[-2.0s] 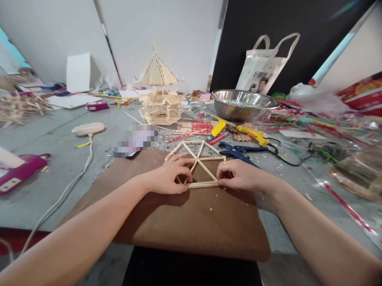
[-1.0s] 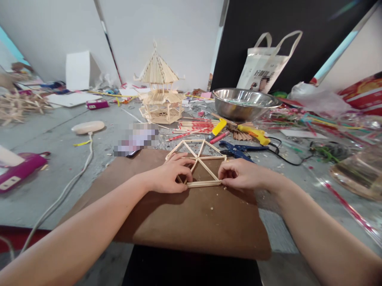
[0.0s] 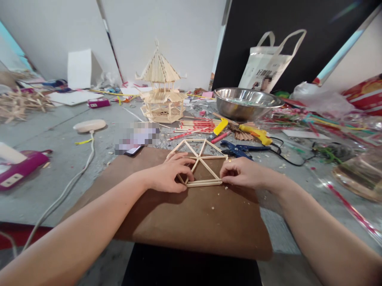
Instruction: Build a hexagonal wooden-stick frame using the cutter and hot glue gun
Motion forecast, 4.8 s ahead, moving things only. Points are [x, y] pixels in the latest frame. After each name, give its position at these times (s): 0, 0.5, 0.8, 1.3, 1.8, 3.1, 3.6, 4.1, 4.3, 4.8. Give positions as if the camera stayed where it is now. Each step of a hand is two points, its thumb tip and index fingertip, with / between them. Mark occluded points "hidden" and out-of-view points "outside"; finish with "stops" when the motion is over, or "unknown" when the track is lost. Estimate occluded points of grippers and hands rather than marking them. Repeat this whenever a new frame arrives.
short wooden stick: [205, 181] [204, 181] [204, 181] [204, 181] [203, 181] [215, 175] [221, 159] [217, 151] [216, 150] [208, 144]
left hand: [184, 188]/[191, 184] [185, 188]/[191, 183] [185, 188]/[191, 183] [185, 187]/[191, 183] [186, 187]/[191, 183] [212, 171]/[208, 171] [220, 160]/[217, 169] [217, 150]/[216, 158] [218, 150]/[217, 158] [211, 144]/[212, 152]
right hand: [225, 179]/[224, 183] [224, 179]/[223, 183] [223, 178]/[222, 182] [222, 178]/[221, 184] [222, 179]/[221, 184] [223, 174]/[223, 177] [226, 162]/[224, 163] [228, 152]/[222, 149] [226, 153]/[221, 150] [239, 154]/[241, 145]

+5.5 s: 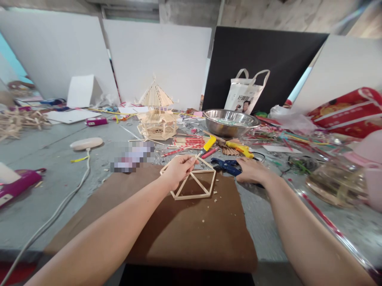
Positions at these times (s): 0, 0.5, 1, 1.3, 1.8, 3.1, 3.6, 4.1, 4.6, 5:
blue ratchet cutter: [230, 167] [231, 157] [215, 158] [210, 164] [209, 165] [207, 165] [209, 164] [209, 165] [208, 165] [211, 167]
right hand: [238, 177]/[234, 161] [235, 165]/[242, 155] [220, 172]/[218, 153] [218, 176]/[212, 158] [217, 178]/[210, 160] [215, 177]/[211, 169] [214, 176]/[210, 165] [216, 177]/[211, 164] stops

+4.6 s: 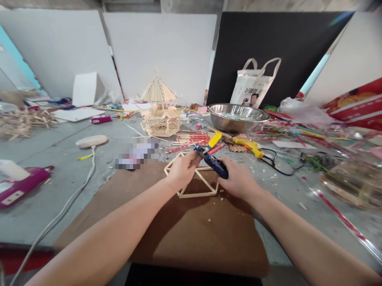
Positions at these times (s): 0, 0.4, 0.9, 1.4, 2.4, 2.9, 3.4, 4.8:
blue ratchet cutter: [213, 162] [216, 165] [216, 170] [216, 170] [216, 171] [214, 169] [216, 172] [216, 167]
left hand: [200, 158]/[204, 159] [208, 160]/[210, 167] [206, 160]/[205, 170] [206, 160]/[205, 171] [207, 160]/[203, 173] [200, 162]/[203, 168] [207, 160]/[198, 171] [206, 161]/[208, 167]
right hand: [220, 176]/[216, 164] [222, 177]/[216, 161] [224, 179]/[218, 167] [224, 177]/[217, 162] [221, 177]/[216, 164] [221, 177]/[215, 163] [219, 177]/[216, 165] [222, 175]/[215, 156]

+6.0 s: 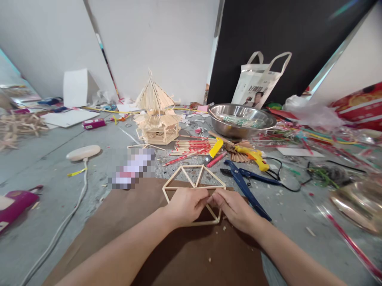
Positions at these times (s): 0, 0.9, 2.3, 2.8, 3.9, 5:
short wooden stick: [209, 197] [210, 193] [202, 218] [203, 219] [206, 219] [207, 193]
left hand: [209, 198]/[202, 206] [210, 196]/[207, 204] [204, 218]/[202, 218] [203, 220]/[202, 219] [203, 219]/[199, 219] [211, 196]/[217, 187]
right hand: [213, 195]/[217, 207] [227, 183]/[228, 196] [211, 215]/[213, 221] [211, 216]/[213, 221] [215, 215]/[214, 218] [219, 185]/[219, 192]

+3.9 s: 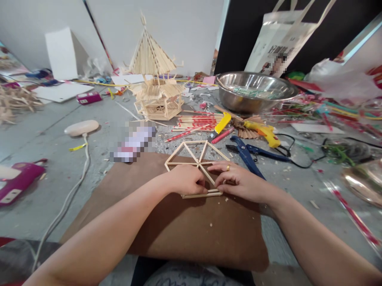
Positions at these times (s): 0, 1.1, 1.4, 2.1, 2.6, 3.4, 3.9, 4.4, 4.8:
short wooden stick: [209, 191] [212, 167] [194, 151] [188, 145] [195, 150] [208, 159] [206, 163] stops
blue ratchet cutter: [246, 154] [246, 154] [248, 149] [255, 139] [256, 141] [228, 161] [224, 165] stops
left hand: [206, 191]/[202, 191] [217, 169]/[223, 161] [198, 146]/[202, 156] [191, 139]/[197, 147] [207, 158]/[206, 155] [207, 160]/[211, 162] [208, 163]/[213, 167] stops
right hand: [219, 188]/[218, 191] [225, 159]/[225, 166] [246, 153]/[250, 152] [257, 150]/[261, 144] [244, 160]/[238, 152] [231, 172]/[226, 152] [225, 174]/[223, 156] [225, 174]/[222, 157] [230, 175]/[224, 160]

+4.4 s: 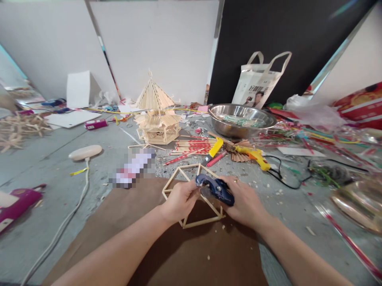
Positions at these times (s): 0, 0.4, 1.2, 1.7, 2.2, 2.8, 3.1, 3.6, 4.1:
blue ratchet cutter: [217, 189] [217, 189] [217, 189] [231, 176] [218, 187] stops
right hand: [219, 199]/[216, 181] [223, 199]/[217, 184] [226, 200]/[220, 186] [231, 184]/[231, 171] [222, 196]/[218, 178] [220, 196]/[218, 179] stops

